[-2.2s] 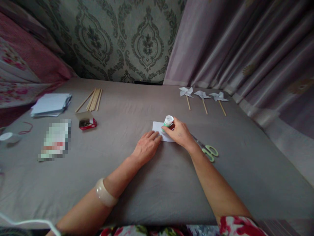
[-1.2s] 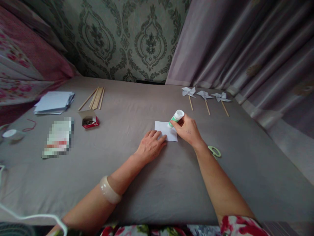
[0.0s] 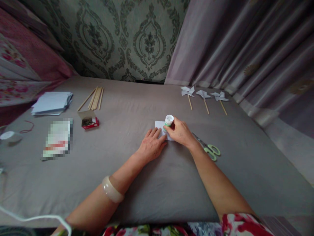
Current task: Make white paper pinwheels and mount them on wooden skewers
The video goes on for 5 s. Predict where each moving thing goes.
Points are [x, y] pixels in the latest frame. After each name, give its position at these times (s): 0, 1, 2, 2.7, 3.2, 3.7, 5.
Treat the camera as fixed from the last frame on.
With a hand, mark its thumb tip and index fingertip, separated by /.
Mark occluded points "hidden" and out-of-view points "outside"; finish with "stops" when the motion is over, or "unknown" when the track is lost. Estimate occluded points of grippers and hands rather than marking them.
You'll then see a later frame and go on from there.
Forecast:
green and white glue stick: [168, 123] [170, 121] [170, 123] [172, 123] [172, 124] [170, 125] [201, 116]
left hand: [165, 143]/[166, 137] [165, 143]/[166, 137] [165, 143]/[167, 137] [165, 143]/[168, 137] [165, 143]/[167, 137] [164, 143]/[167, 137] [164, 138]/[155, 147]
right hand: [165, 127]/[166, 123] [167, 124]/[169, 122] [166, 126]/[168, 124] [168, 126]/[170, 123] [168, 126]/[170, 124] [167, 127]/[169, 125] [206, 116]/[205, 116]

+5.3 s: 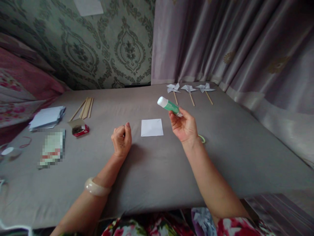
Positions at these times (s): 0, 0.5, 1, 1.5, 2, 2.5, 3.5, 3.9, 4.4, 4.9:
green and white glue stick: [170, 107] [168, 101] [149, 118] [130, 120] [94, 118] stops
left hand: [129, 126]/[126, 138] [139, 123]/[138, 121] [152, 122]/[148, 118] [134, 119]/[134, 122] [99, 120]/[97, 120] [97, 120]/[94, 119] [97, 123]/[94, 122] [100, 127]/[98, 128] [126, 127]/[127, 128] [131, 129]/[132, 130]
right hand: [178, 107]/[178, 109] [175, 108]/[175, 108] [154, 122]/[152, 122] [142, 135]/[140, 133] [134, 144]/[135, 142] [135, 144]/[135, 142] [135, 144]/[135, 143] [135, 145]/[135, 143] [134, 146]/[135, 145] [162, 120]/[165, 121]

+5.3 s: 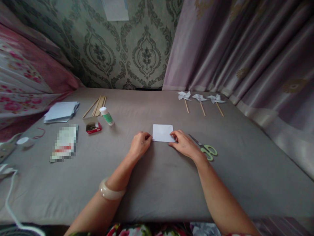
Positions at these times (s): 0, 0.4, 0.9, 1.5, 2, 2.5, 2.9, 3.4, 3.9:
white paper square: [163, 133] [162, 132] [162, 131] [162, 130] [158, 136] stops
left hand: [151, 137]/[151, 139] [153, 139]/[153, 140] [153, 139]/[154, 140] [152, 139]/[154, 139] [154, 145]/[156, 146] [157, 144]/[156, 146] [157, 143]/[156, 144] [157, 142]/[156, 144] [154, 141]/[156, 141]
right hand: [170, 144]/[170, 136] [172, 138]/[170, 136] [162, 142]/[161, 138] [161, 139]/[161, 141] [160, 146]/[159, 148] [160, 143]/[160, 146] [160, 143]/[160, 142] [161, 143]/[162, 140] [160, 143]/[162, 140]

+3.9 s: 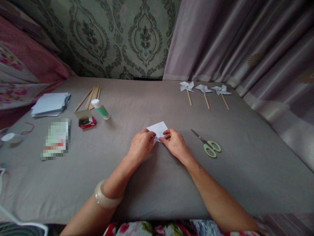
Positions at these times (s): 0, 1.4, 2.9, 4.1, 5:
right hand: [160, 139]/[163, 135] [159, 139]/[162, 134] [173, 129]/[174, 130] [171, 131]/[168, 128] [174, 134]/[170, 124]

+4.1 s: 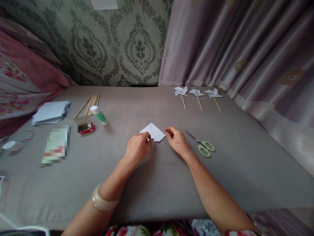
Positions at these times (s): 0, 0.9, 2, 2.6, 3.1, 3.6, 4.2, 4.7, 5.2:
left hand: [152, 139]/[150, 139] [150, 139]/[154, 139] [152, 140]/[153, 138] [154, 141]/[155, 138] [154, 141]/[155, 139] [154, 141]/[156, 139] stops
right hand: [166, 133]/[164, 131] [169, 136]/[165, 127] [159, 145]/[159, 146] [160, 140]/[158, 141] [160, 138]/[159, 139] stops

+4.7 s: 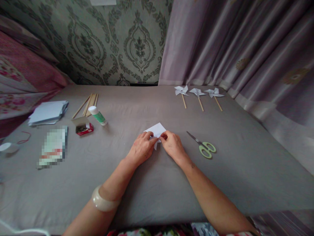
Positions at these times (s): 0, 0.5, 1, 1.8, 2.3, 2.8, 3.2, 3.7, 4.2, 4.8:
right hand: [160, 138]/[160, 138] [160, 138]/[160, 137] [161, 137]/[160, 138] [162, 140]/[158, 139] [161, 141]/[158, 141] [161, 142]/[159, 142] [161, 141]/[158, 141] [160, 141]/[157, 139] [160, 141]/[157, 141] [174, 131]/[172, 131]

